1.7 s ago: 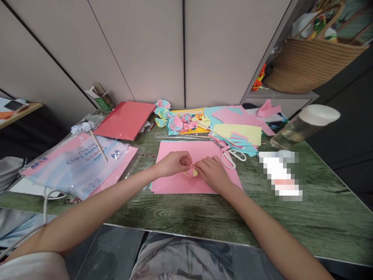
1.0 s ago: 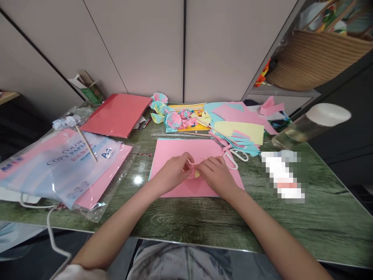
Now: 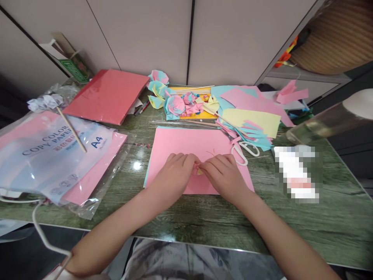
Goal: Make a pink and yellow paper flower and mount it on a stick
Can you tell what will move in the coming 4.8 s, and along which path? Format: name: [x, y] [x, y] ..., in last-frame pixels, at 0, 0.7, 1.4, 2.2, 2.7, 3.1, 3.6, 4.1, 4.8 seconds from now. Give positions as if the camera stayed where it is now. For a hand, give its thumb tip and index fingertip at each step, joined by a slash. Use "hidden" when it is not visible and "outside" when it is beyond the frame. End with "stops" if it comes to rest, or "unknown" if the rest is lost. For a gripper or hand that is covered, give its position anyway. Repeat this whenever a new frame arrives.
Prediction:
pink and yellow paper flower: [198, 168] [196, 165] [197, 164] [197, 162] [196, 162] stops

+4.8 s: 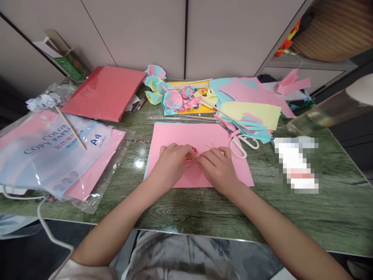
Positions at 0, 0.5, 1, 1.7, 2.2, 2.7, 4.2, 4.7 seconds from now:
pink and yellow paper flower: [193, 154] [191, 155] [189, 151] [186, 146] [190, 153] [195, 159] [197, 155] [196, 155]
left hand: [190, 161]/[193, 158] [194, 167]/[194, 138] [189, 157]/[191, 147] [183, 155]/[186, 140] [187, 160]/[196, 148] [193, 167]/[200, 151] [191, 160]/[192, 156] [189, 160]/[188, 159]
right hand: [200, 161]/[196, 161] [205, 156]/[202, 157] [209, 155]/[205, 154] [223, 150]/[220, 149] [213, 156]/[207, 155] [210, 158]/[204, 156] [205, 165]/[201, 154] [205, 164]/[199, 156]

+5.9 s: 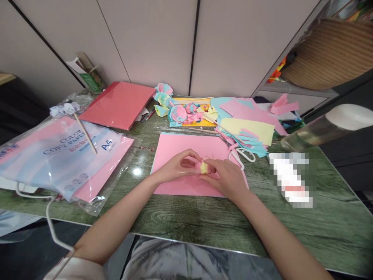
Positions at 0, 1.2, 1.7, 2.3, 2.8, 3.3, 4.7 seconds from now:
pink and yellow paper flower: [203, 167] [199, 159] [200, 161] [197, 158] [194, 155] [193, 155] [191, 153]
left hand: [200, 172]/[202, 162] [192, 162]/[196, 153] [197, 166]/[202, 154] [196, 166]/[197, 145] [196, 160]/[196, 149] [195, 160]/[196, 149] [191, 158]/[194, 158]
right hand: [202, 177]/[205, 163] [211, 168]/[207, 159] [207, 170]/[206, 161] [231, 152]/[224, 148] [227, 157]/[219, 151] [215, 163]/[209, 159] [212, 162]/[207, 159]

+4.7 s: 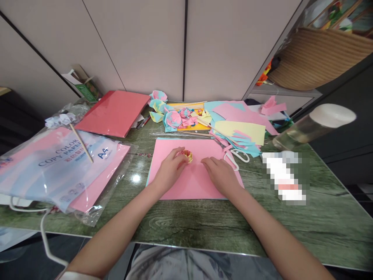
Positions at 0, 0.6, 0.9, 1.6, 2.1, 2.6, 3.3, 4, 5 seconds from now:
left hand: [186, 162]/[189, 162] [187, 165]/[187, 165] [187, 165]/[186, 165] stops

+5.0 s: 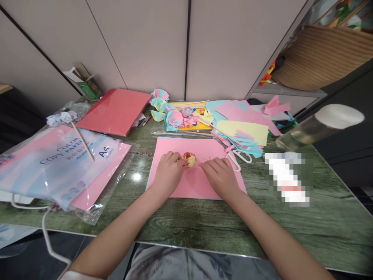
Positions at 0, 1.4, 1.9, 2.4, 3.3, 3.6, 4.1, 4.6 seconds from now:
left hand: [187, 165]/[185, 166] [185, 164]/[183, 164] [186, 165]/[189, 159] [189, 163]/[191, 162] [186, 162]/[186, 164] [187, 165]/[188, 166] [189, 167]/[193, 167] [192, 167]/[192, 167]
right hand: [205, 169]/[200, 166] [204, 169]/[200, 169] [215, 160]/[213, 160] [212, 163]/[210, 163] [221, 158]/[218, 157] [212, 164]/[207, 163] stops

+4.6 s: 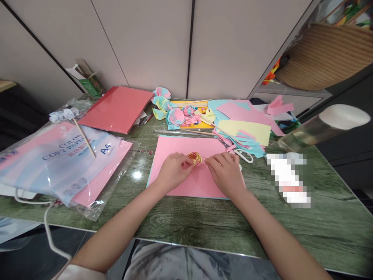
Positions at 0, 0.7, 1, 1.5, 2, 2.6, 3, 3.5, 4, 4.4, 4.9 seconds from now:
right hand: [212, 164]/[207, 163] [210, 165]/[205, 164] [209, 165]/[204, 164] [208, 165]/[204, 164] [209, 165]/[205, 165] [202, 169]/[201, 168] [203, 169]/[200, 167] [201, 171]/[200, 169] [202, 171]/[199, 170] stops

